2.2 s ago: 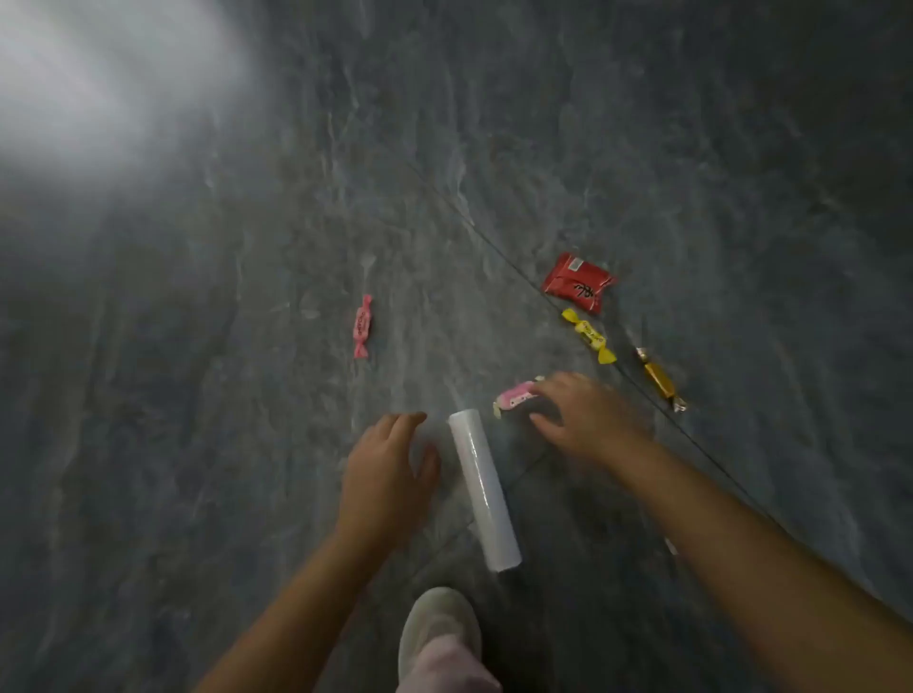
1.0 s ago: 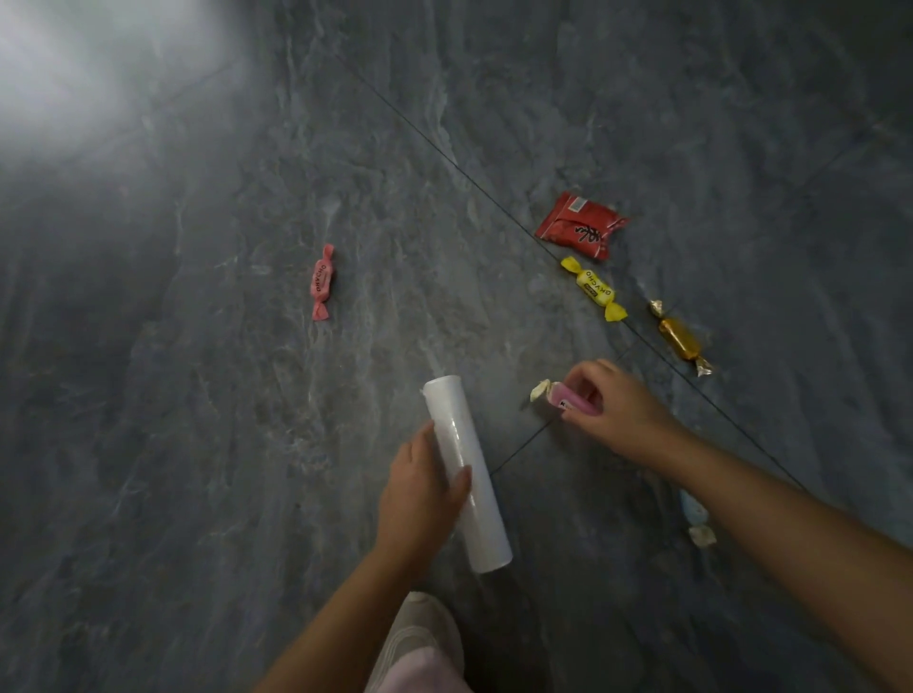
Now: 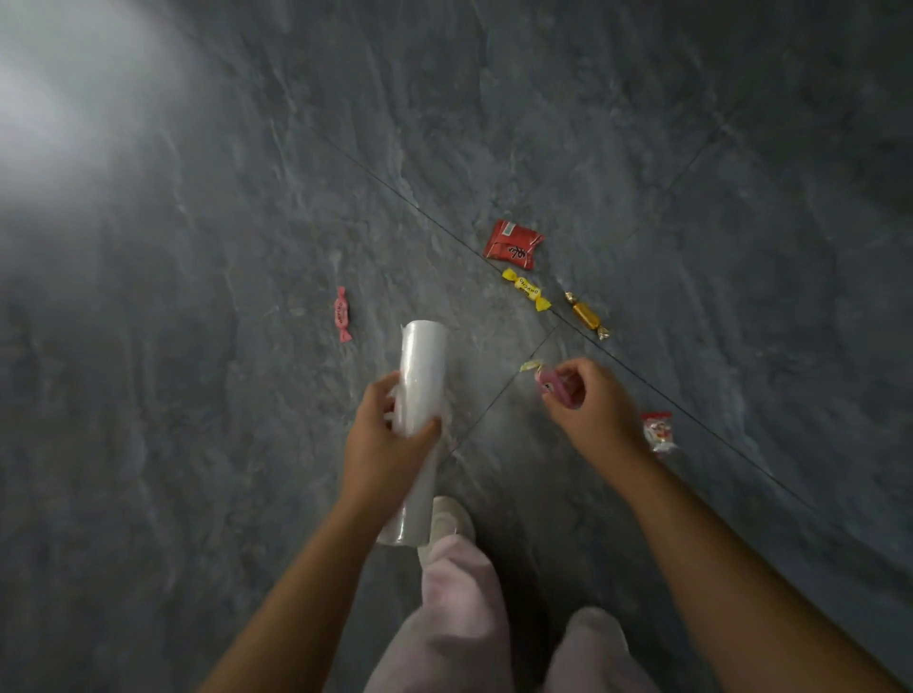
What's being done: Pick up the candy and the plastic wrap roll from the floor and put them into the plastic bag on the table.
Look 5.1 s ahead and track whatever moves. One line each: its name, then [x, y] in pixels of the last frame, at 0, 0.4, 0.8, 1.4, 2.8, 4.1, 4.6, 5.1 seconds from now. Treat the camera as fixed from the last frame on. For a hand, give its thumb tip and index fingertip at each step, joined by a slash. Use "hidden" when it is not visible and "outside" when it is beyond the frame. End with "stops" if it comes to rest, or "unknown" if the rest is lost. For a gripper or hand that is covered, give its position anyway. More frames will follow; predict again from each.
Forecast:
white plastic wrap roll: [415, 433] outside hidden hidden hidden hidden hidden hidden
pink candy with cream ends: [555, 384] outside hidden hidden hidden hidden hidden hidden
left hand: [436, 418]/[405, 372] [754, 683]/[645, 429] unknown
right hand: [539, 385]/[552, 376] outside unknown

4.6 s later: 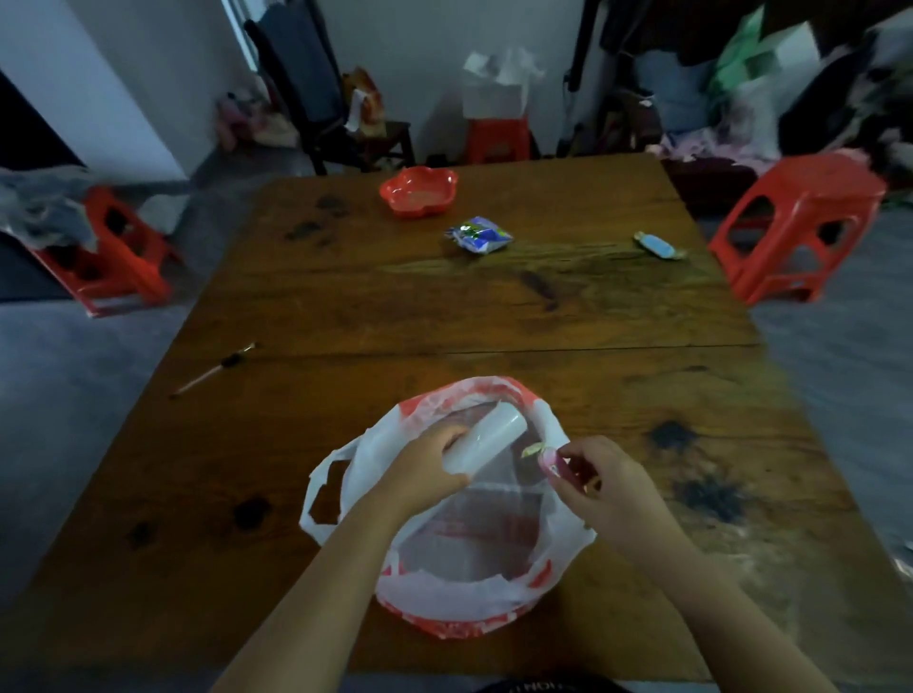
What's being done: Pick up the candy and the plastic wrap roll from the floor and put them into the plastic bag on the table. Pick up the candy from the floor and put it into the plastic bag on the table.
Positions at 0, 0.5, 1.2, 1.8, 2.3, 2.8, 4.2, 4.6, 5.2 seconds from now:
pink candy with cream ends: [559, 466] [528, 465] [428, 541] [526, 589] [635, 642] hidden hidden hidden hidden
left hand: [475, 469]/[469, 420] [460, 440]/[455, 406] [366, 552]/[352, 521] [547, 571]/[541, 541] outside outside outside outside outside
right hand: [548, 469]/[553, 456] [519, 471]/[526, 457] [436, 534]/[433, 518] [647, 610]/[647, 582] outside outside outside outside outside

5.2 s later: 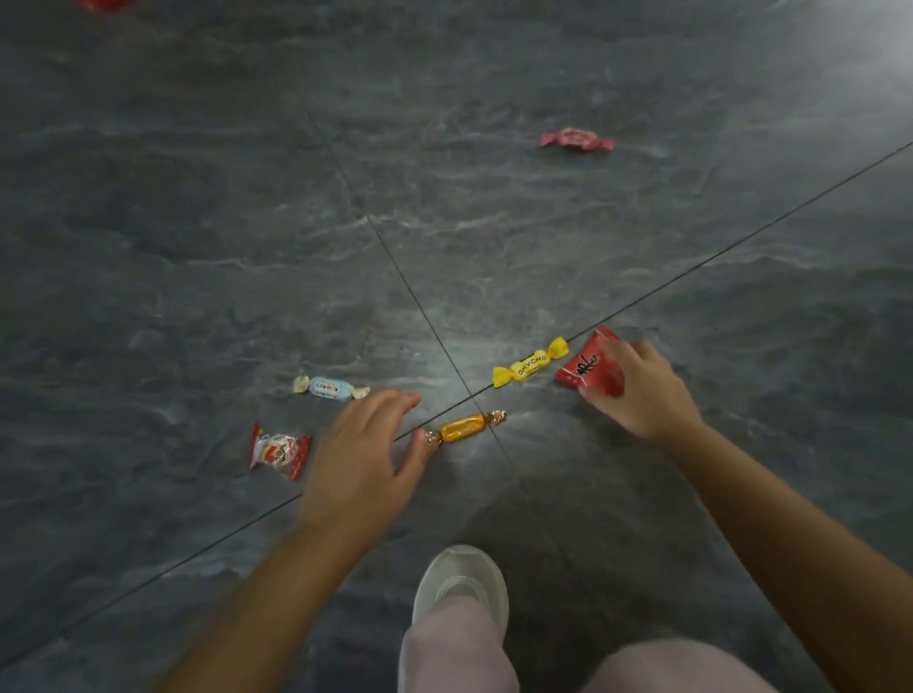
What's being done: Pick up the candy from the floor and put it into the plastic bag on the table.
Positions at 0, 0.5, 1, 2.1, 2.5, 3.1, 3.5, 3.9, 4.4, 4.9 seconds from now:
red square candy packet: [593, 364] [579, 394] [604, 417] [577, 393] [756, 309] hidden hidden hidden hidden hidden
gold wrapped candy: [464, 427] [464, 427] [469, 427] [433, 437] [376, 329] hidden hidden hidden hidden hidden
left hand: [423, 427]/[417, 402] [426, 449]/[424, 424] [466, 436]/[463, 409] [444, 445]/[445, 411] [399, 350]/[390, 228] unknown
right hand: [582, 390]/[600, 339] [570, 417]/[579, 354] [604, 444]/[593, 394] [573, 402]/[565, 383] [768, 326]/[766, 247] unknown

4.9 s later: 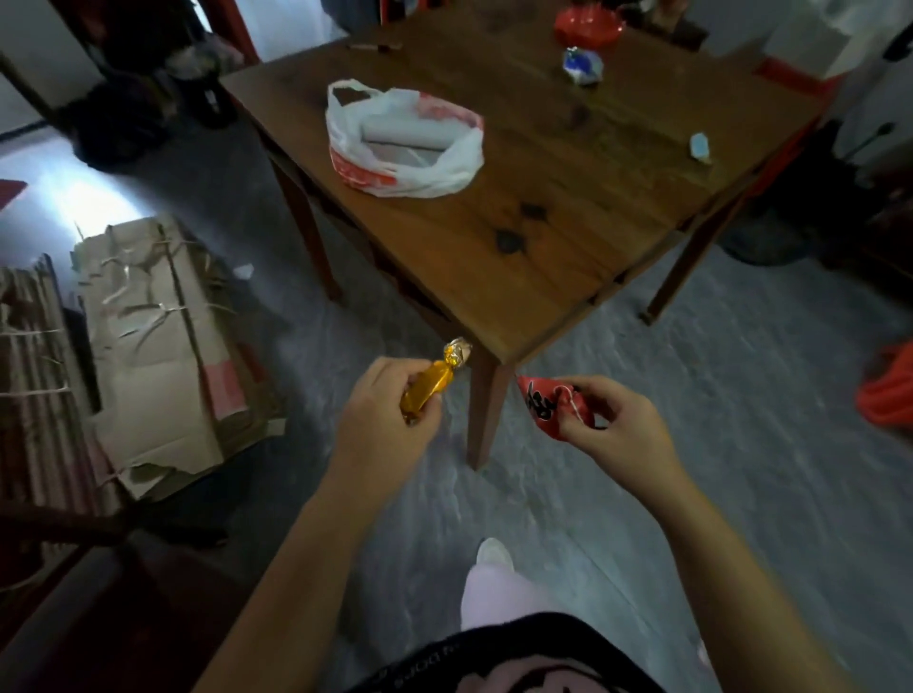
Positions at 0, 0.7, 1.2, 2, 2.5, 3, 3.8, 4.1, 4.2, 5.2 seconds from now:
red square candy packet: [555, 406] [381, 152] [413, 124] [407, 155] [407, 155] [407, 155] hidden hidden hidden hidden
gold wrapped candy: [428, 386] [299, 151] [332, 89] [383, 96] [394, 93] [389, 97] hidden hidden hidden hidden
left hand: [433, 396]/[435, 371] [307, 166]/[310, 153] [340, 106]/[345, 95] [390, 113]/[399, 104] [400, 110]/[412, 108] [404, 161]/[423, 178] [478, 590]/[503, 597] outside outside unknown
right hand: [553, 411]/[545, 392] [382, 158]/[373, 132] [409, 121]/[411, 108] [412, 129]/[427, 121] [425, 136]/[445, 128] [404, 239]/[425, 238] outside outside outside unknown

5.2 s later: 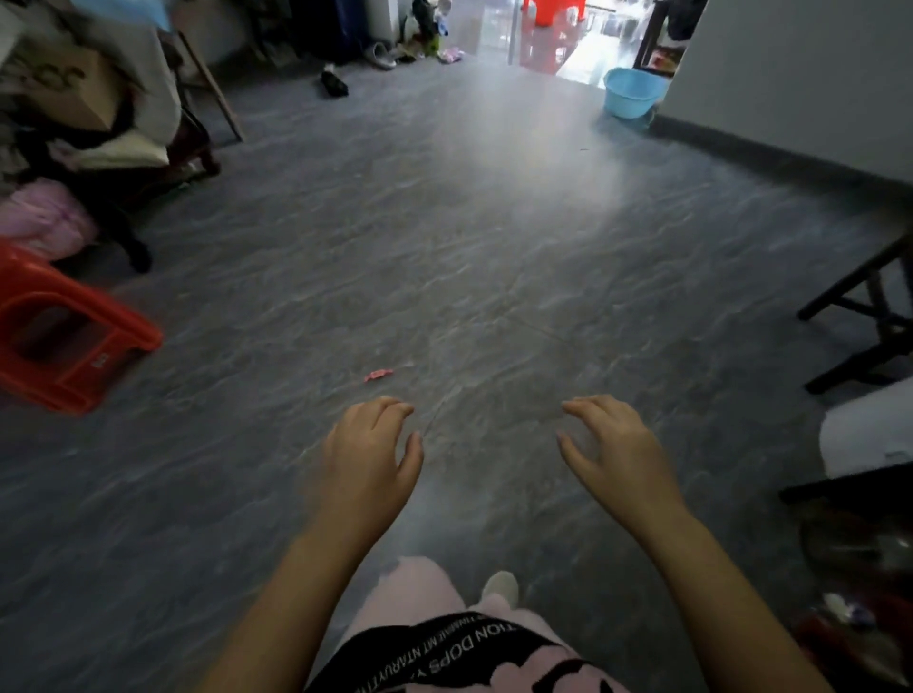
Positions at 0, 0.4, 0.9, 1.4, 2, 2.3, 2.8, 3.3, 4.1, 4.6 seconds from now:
coral pink wrapped candy: [378, 374] [378, 374] [378, 374] [378, 374] [378, 374] [378, 374] [376, 377] [369, 402] [379, 417] [386, 422]
left hand: [415, 432]/[407, 419] [415, 267]/[406, 273] [348, 174]/[340, 188] [368, 251]/[358, 267] [353, 355]/[347, 364] [355, 393]/[349, 399] [383, 416]/[378, 422] [397, 449]/[390, 458] [401, 465]/[393, 478] [405, 456]/[395, 458]
right hand: [561, 433]/[565, 410] [517, 251]/[516, 241] [407, 153]/[404, 157] [372, 200]/[365, 208] [378, 326]/[370, 326] [379, 360]/[372, 358] [383, 381]/[373, 377] [375, 403]/[366, 405] [384, 420]/[376, 423] [390, 424]/[382, 427]

